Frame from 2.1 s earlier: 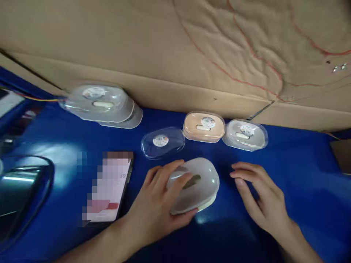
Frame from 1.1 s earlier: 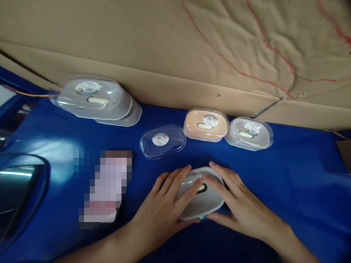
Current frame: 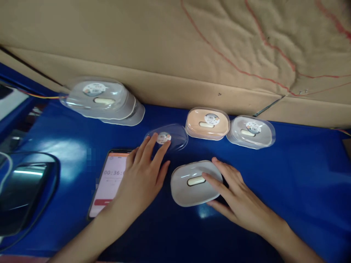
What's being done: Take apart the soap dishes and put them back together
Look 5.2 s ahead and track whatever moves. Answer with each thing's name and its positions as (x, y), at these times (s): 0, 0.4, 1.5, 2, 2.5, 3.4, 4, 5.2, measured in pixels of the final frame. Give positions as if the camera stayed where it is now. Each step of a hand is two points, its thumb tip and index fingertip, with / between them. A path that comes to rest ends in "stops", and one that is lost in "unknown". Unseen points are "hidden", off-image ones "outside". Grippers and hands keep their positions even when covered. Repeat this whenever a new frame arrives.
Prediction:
clear soap dish lid with sticker: (167, 139) (166, 149) (199, 181) (198, 180) (198, 180) (191, 173) (162, 123) (162, 126)
grey slotted soap tray: (196, 183) (195, 184) (198, 186) (198, 186) (199, 185) (191, 176) (162, 127) (163, 130)
clear soap dish lid with sticker: (208, 122) (208, 122) (208, 122) (208, 122) (208, 122) (208, 122) (208, 122) (208, 163)
peach slotted soap tray: (207, 125) (207, 125) (207, 125) (207, 125) (207, 125) (207, 125) (207, 125) (205, 187)
left hand: (166, 161)/(169, 143) (169, 160)/(161, 141) (195, 203)/(198, 174) (189, 202)/(198, 174) (195, 204)/(197, 172) (182, 188)/(190, 168) (183, 138)/(191, 116) (200, 191)/(200, 169)
right hand: (211, 196)/(201, 176) (210, 197)/(202, 174) (213, 199)/(210, 166) (210, 199)/(209, 167) (210, 197)/(207, 166) (212, 187)/(212, 162) (220, 182)/(211, 168) (223, 191)/(226, 173)

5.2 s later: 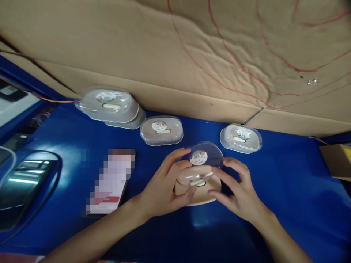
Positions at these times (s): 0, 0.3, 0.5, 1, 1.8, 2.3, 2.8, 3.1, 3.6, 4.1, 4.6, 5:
clear soap dish lid with sticker: (200, 162) (198, 166) (204, 156) (200, 142) (200, 139) stops
peach slotted soap tray: (197, 186) (198, 186) (198, 185) (209, 208) (206, 188) (216, 187) (216, 171) (205, 173) (209, 167) (211, 201) (205, 192) (201, 183)
cream soap dish base: (197, 183) (197, 183) (197, 184) (206, 204) (205, 186) (208, 207) (215, 230) (216, 230) (209, 200) (211, 197) (205, 189) (200, 178)
left hand: (192, 186)/(193, 166) (194, 187)/(196, 168) (200, 190)/(196, 164) (206, 233)/(210, 200) (206, 213)/(199, 170) (202, 212)/(204, 171) (206, 261)/(205, 215) (206, 253)/(204, 224) (200, 217)/(200, 209) (197, 214)/(212, 187) (194, 205)/(207, 184) (191, 195)/(199, 172)
right hand: (214, 188)/(214, 169) (216, 181)/(208, 168) (217, 173)/(212, 160) (217, 169)/(216, 149) (205, 216)/(202, 169) (219, 209)/(212, 168) (215, 188)/(214, 160) (209, 192)/(210, 159) (214, 183)/(213, 158) (219, 224)/(206, 180) (216, 207)/(201, 178) (211, 194)/(202, 171)

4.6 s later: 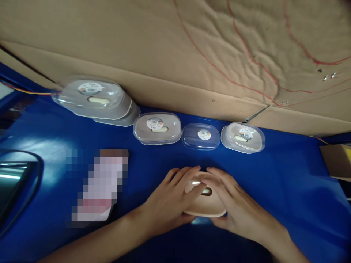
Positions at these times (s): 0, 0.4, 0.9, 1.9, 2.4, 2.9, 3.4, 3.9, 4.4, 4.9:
clear soap dish lid with sticker: (201, 137) (201, 137) (201, 137) (219, 147) (196, 170) stops
peach slotted soap tray: (205, 194) (198, 185) (195, 178) (196, 182) (192, 176) stops
cream soap dish base: (205, 192) (199, 180) (196, 175) (195, 178) hidden hidden hidden hidden hidden hidden
left hand: (192, 208)/(207, 186) (190, 198)/(199, 175) (186, 192)/(195, 174) (189, 197)/(194, 168) (189, 189)/(188, 150) (190, 191)/(191, 153) (192, 194)/(193, 154) (195, 194)/(191, 157) (198, 191)/(192, 156) (196, 192)/(198, 159)
right hand: (216, 211)/(201, 181) (211, 196)/(202, 174) (214, 183)/(213, 155) (231, 166)/(229, 152) (210, 188)/(207, 171) (211, 190)/(204, 172) (209, 189)/(204, 171) (209, 189)/(202, 172) (207, 185)/(208, 162) (208, 185)/(207, 162)

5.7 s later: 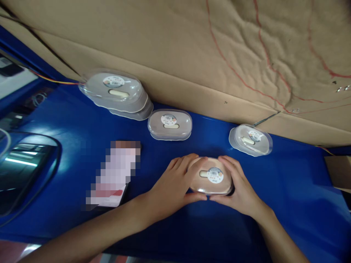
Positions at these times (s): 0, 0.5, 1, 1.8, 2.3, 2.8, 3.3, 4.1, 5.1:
clear soap dish lid with sticker: (211, 175) (214, 160) (211, 125) stops
peach slotted soap tray: (209, 178) (211, 161) (210, 128) stops
clear soap dish lid with sticker: (252, 138) (252, 138) (253, 138) (206, 188) (253, 158) (242, 145) stops
grey slotted soap tray: (250, 142) (250, 142) (250, 140) (204, 190) (209, 181) (212, 206) (206, 200) (231, 169) (207, 201)
cream soap dish base: hidden hidden hidden (203, 186) (210, 178) (213, 203) (208, 198) (206, 219) (208, 198)
left hand: (208, 200)/(208, 161) (199, 179)/(205, 152) (199, 185)/(210, 164) (192, 157)/(213, 169) (194, 161)/(208, 164) (203, 173)/(217, 194) (196, 167)/(210, 183) (207, 182)/(215, 202) (198, 165)/(216, 187)
right hand: (210, 196)/(218, 158) (212, 171)/(220, 149) (226, 147)/(240, 121) (207, 218)/(208, 181) (247, 176)/(264, 148) (238, 157)/(245, 142) (204, 236)/(202, 190) (227, 183)/(229, 162) (210, 242)/(207, 191)

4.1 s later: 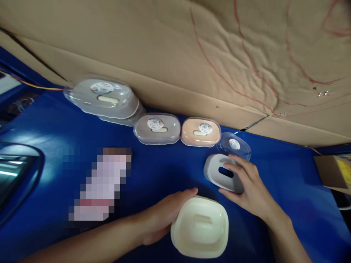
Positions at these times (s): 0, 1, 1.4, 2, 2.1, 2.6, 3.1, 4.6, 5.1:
clear soap dish lid with sticker: (201, 131) (201, 131) (201, 131) (201, 131) (201, 131) (201, 131) (201, 131) (206, 151) (207, 139)
peach slotted soap tray: (201, 134) (201, 134) (201, 134) (201, 134) (201, 134) (201, 134) (201, 134) (201, 154) (195, 187)
clear soap dish lid with sticker: (234, 146) (234, 146) (235, 148) (233, 164) (218, 184) (204, 189) (203, 189) (247, 144) (247, 144)
grey slotted soap tray: (225, 173) (201, 208) (203, 201) (202, 189) (200, 189) (200, 190) (202, 193) (245, 148) (245, 148)
cream soap dish base: (200, 227) (201, 205) (203, 198) (202, 186) (202, 185) (199, 186) hidden hidden hidden
left hand: (200, 189)/(210, 208) (191, 171)/(210, 193) (187, 164)/(208, 177) (183, 161)/(204, 176) (183, 161)/(203, 175) (185, 162)/(205, 173) (194, 178)/(203, 176) (172, 155)/(190, 158) (178, 160)/(199, 169)
right hand: (221, 187)/(223, 166) (204, 252)/(200, 198) (232, 163)/(242, 143) (231, 184)/(246, 156) (222, 205)/(232, 173) (213, 209)/(214, 180) (208, 220)/(212, 181) (201, 172)/(212, 141) (212, 154)/(214, 130)

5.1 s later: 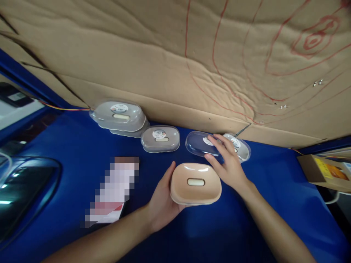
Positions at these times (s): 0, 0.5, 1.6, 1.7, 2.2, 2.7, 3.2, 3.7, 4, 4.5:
clear soap dish lid with sticker: (202, 144) (195, 145) stops
peach slotted soap tray: (196, 183) (196, 187) (214, 158) (208, 164) (197, 169) stops
cream soap dish base: (196, 183) (196, 186) (205, 199) (209, 220) (207, 212) (199, 215) (197, 211) (195, 209) (190, 204) (195, 204)
left hand: (180, 164)/(198, 170) (181, 166)/(199, 173) (191, 177)/(210, 188) (197, 188)/(213, 205) (198, 187)/(209, 196) (168, 161)/(178, 165) (161, 156)/(154, 178) (165, 157)/(160, 174) (183, 169)/(204, 187) (185, 176)/(204, 186)
right hand: (208, 156)/(208, 137) (200, 159)/(197, 143) (214, 173)/(216, 149) (207, 181)/(206, 156) (204, 214)/(195, 172) (209, 240)/(192, 208) (219, 200)/(210, 197) (204, 232)/(186, 207) (198, 227)/(185, 205) (210, 178)/(197, 166)

